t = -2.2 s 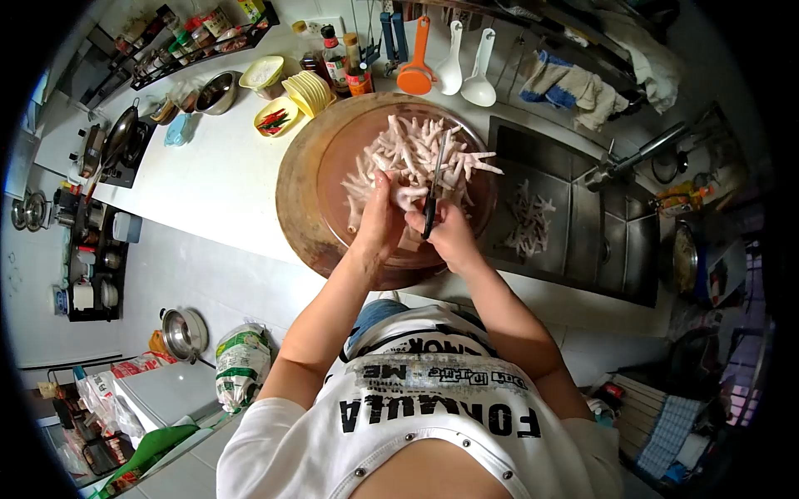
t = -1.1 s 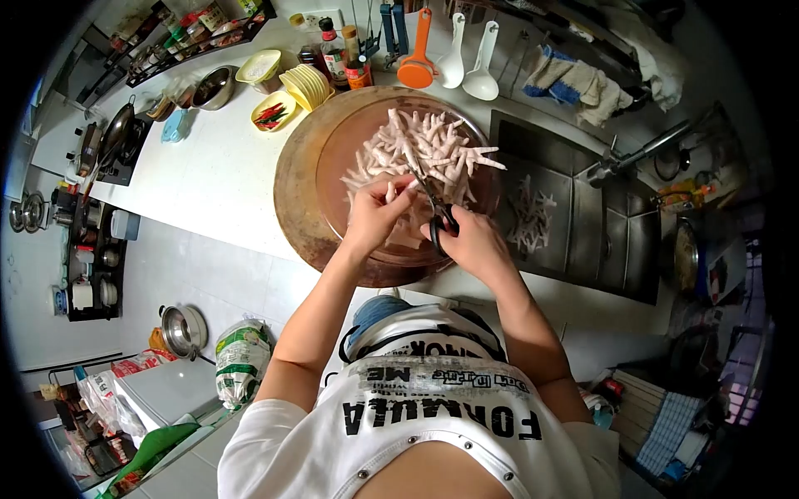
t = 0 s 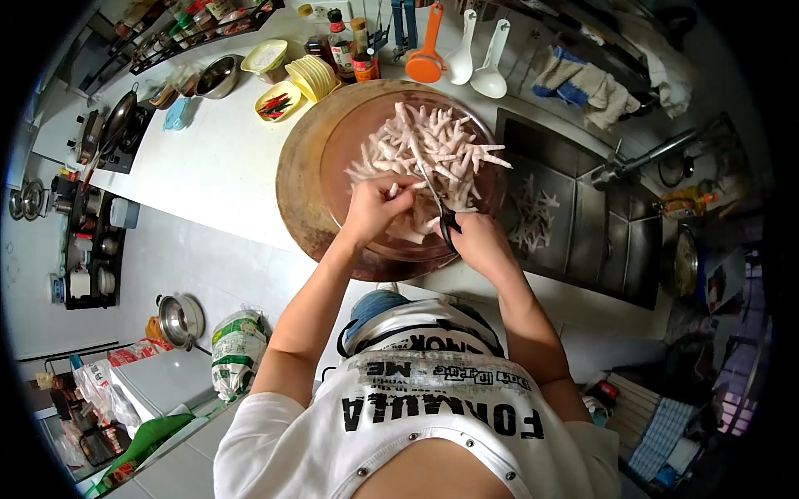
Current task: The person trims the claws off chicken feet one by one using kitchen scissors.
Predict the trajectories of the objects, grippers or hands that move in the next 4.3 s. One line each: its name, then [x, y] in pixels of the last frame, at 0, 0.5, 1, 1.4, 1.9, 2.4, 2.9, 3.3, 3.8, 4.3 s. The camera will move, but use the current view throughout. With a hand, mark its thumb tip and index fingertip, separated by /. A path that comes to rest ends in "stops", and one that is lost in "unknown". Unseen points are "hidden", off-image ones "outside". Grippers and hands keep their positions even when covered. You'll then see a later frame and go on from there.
black-handled kitchen scissors: [438, 203] [436, 204] [432, 205] [432, 197] [430, 201] [490, 203] [557, 202] [537, 190] [460, 200] [456, 198]
pale raw chicken foot: [403, 188] [397, 198] [401, 185] [408, 187] [405, 187] [428, 187] hidden hidden hidden hidden
pale raw chicken foot: hidden hidden hidden hidden hidden hidden hidden hidden [408, 193] [430, 203]
left hand: [408, 195]/[413, 182] [401, 179]/[408, 181] [414, 190]/[416, 190] [421, 191]/[423, 189] [417, 191]/[417, 190] [440, 182]/[442, 178] [422, 201]/[413, 191] [377, 220]/[371, 201] [415, 176]/[422, 167] [436, 186]/[440, 183]
right hand: [438, 227]/[456, 231] [426, 227]/[448, 235] [424, 234]/[451, 233] [422, 225]/[446, 231] [426, 229]/[447, 233] [487, 208]/[475, 233] [557, 210]/[537, 224] [534, 197]/[516, 214] [450, 219]/[463, 227] [449, 224]/[466, 224]

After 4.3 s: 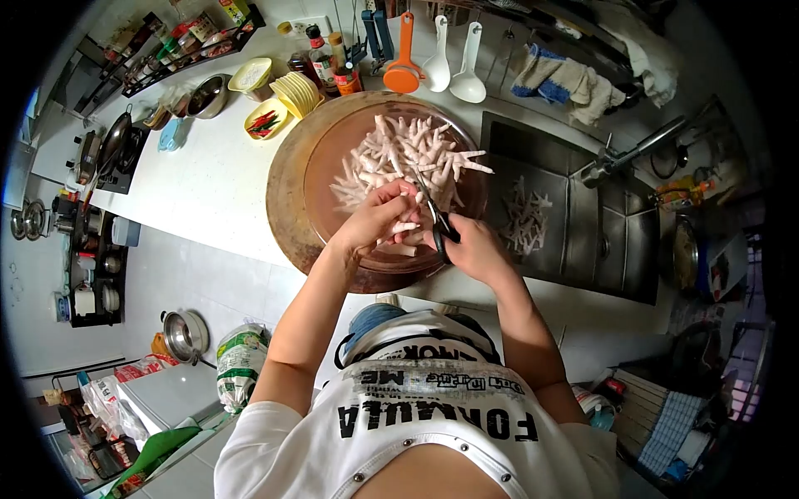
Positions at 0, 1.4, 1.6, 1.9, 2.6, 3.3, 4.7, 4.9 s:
black-handled kitchen scissors: [432, 210] [427, 215] [426, 216] [428, 224] [444, 225] [432, 230] [465, 204] [453, 201]
pale raw chicken foot: [407, 216] [392, 199] [394, 201] [398, 211] [394, 202] [396, 221] [419, 230] [412, 223]
left hand: [411, 199]/[417, 196] [403, 209]/[398, 203] [406, 212]/[403, 204] [405, 216]/[403, 212] [400, 202]/[398, 197] [399, 221]/[407, 219] [407, 216]/[417, 166] [408, 213]/[398, 156]
right hand: [426, 237]/[445, 234] [425, 246]/[457, 239] [424, 248]/[456, 238] [436, 254]/[456, 247] [437, 249]/[463, 254] [437, 259]/[465, 247] [448, 219]/[446, 238] [420, 224]/[421, 224]

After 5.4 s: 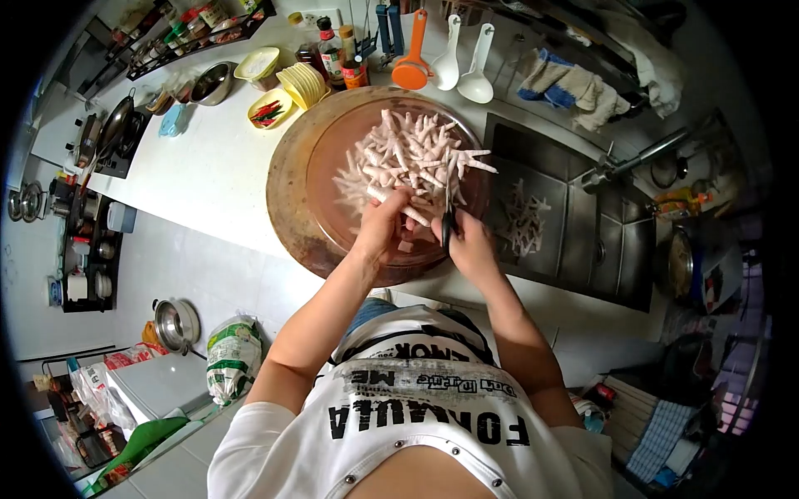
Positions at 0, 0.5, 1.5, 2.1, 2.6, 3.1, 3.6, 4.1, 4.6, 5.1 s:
black-handled kitchen scissors: [448, 205] [435, 224] [437, 240] [441, 245] [444, 238] [452, 238] [444, 231] [444, 236] [447, 244] [448, 243]
pale raw chicken foot: [401, 206] [401, 214] [406, 213] [415, 220] [415, 225] [413, 220] [406, 220] [409, 224] [410, 233] [412, 231]
left hand: [405, 189]/[412, 193] [409, 192]/[408, 202] [403, 192]/[410, 206] [416, 199]/[419, 213] [427, 211]/[432, 213] [420, 200]/[431, 212] [411, 222]/[418, 223] [421, 228]/[429, 230] [418, 233]/[427, 230] [425, 226]/[432, 226]
right hand: [431, 220]/[443, 227] [429, 254]/[459, 246] [441, 266]/[458, 269] [438, 267]/[459, 273] [436, 264]/[456, 270] [439, 256]/[452, 271] [440, 263]/[469, 258] [443, 269]/[474, 260] [450, 276]/[479, 265] [452, 264]/[470, 264]

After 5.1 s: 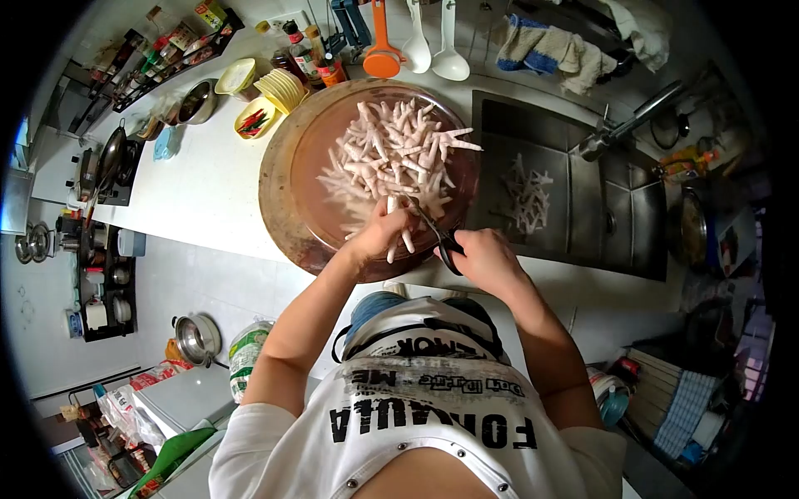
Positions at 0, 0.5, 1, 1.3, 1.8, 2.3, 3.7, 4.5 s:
black-handled kitchen scissors: [436, 231] [560, 200] [565, 209] [504, 208] [405, 204] [409, 209] [426, 205] [431, 220]
pale raw chicken foot: [397, 222] [520, 189] [532, 187] hidden hidden hidden hidden hidden
pale raw chicken foot: hidden hidden hidden [376, 202] [365, 189] [374, 197] [381, 201] [393, 208]
left hand: [408, 216]/[418, 215] [508, 212]/[490, 171] [373, 235]/[381, 220] [366, 217]/[375, 208] [366, 184]/[379, 189] [373, 191]/[388, 194] [388, 188]/[389, 199] [398, 195]/[395, 204]
right hand: [442, 252]/[461, 250] [554, 205]/[540, 223] [551, 224]/[541, 238] [487, 228]/[483, 235] [403, 233]/[428, 230] [410, 236]/[440, 226] [435, 233]/[459, 215] [441, 247]/[457, 242]

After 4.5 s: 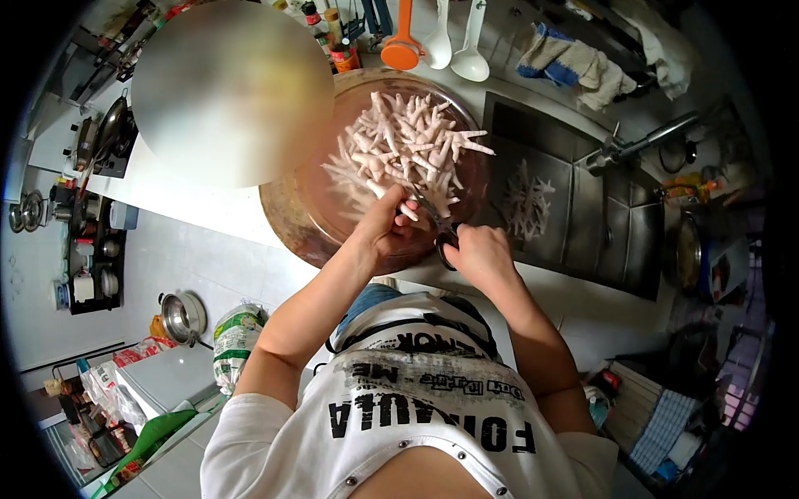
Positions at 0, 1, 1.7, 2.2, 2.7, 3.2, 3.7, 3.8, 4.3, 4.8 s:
black-handled kitchen scissors: [437, 220] [457, 162] [433, 201] [432, 199] [435, 213] [449, 217] [432, 210] [433, 211] [433, 229] [526, 204]
pale raw chicken foot: [399, 203] [420, 204] [404, 194] [411, 193] [403, 193] [389, 200] [405, 211] [401, 196] [403, 207] [461, 198]
left hand: [405, 191]/[402, 200] [423, 211]/[428, 200] [415, 190]/[414, 174] [420, 195]/[420, 178] [410, 198]/[412, 183] [392, 185]/[401, 174] [415, 193]/[423, 203] [418, 199]/[422, 210] [411, 217]/[403, 211] [479, 197]/[462, 162]
right hand: [445, 248]/[462, 245] [433, 180]/[434, 181] [423, 232]/[449, 231] [419, 228]/[442, 226] [425, 235]/[442, 251] [434, 228]/[446, 257] [419, 236]/[443, 243] [422, 237]/[451, 243] [429, 250]/[455, 253] [515, 216]/[505, 234]

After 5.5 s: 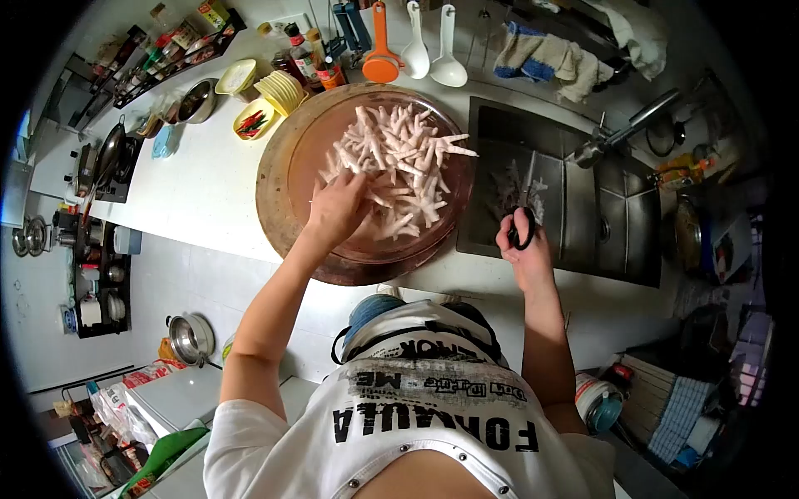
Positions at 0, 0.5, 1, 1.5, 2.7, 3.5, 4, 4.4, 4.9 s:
black-handled kitchen scissors: [524, 200] [420, 206] [412, 205] [410, 216] [428, 217] [423, 230] [430, 217] [394, 224] [399, 228]
pale raw chicken foot: [352, 171] [369, 186] [381, 206] [389, 216] [376, 206] [378, 199] [368, 197] [369, 213] [375, 216]
left hand: [355, 204]/[372, 171] [376, 183]/[387, 176] [392, 200]/[388, 203] [392, 217]/[387, 213] [385, 195]/[390, 192] [390, 205]/[395, 197] [375, 201]/[380, 204] [384, 225]/[385, 218] [390, 237]/[376, 240]
right hand: [516, 209]/[506, 233] [404, 232]/[427, 232] [413, 233]/[437, 228] [404, 249]/[438, 248] [413, 236]/[433, 255] [410, 246]/[424, 268] [418, 238]/[437, 248] [397, 258]/[427, 249] [399, 260]/[433, 247]

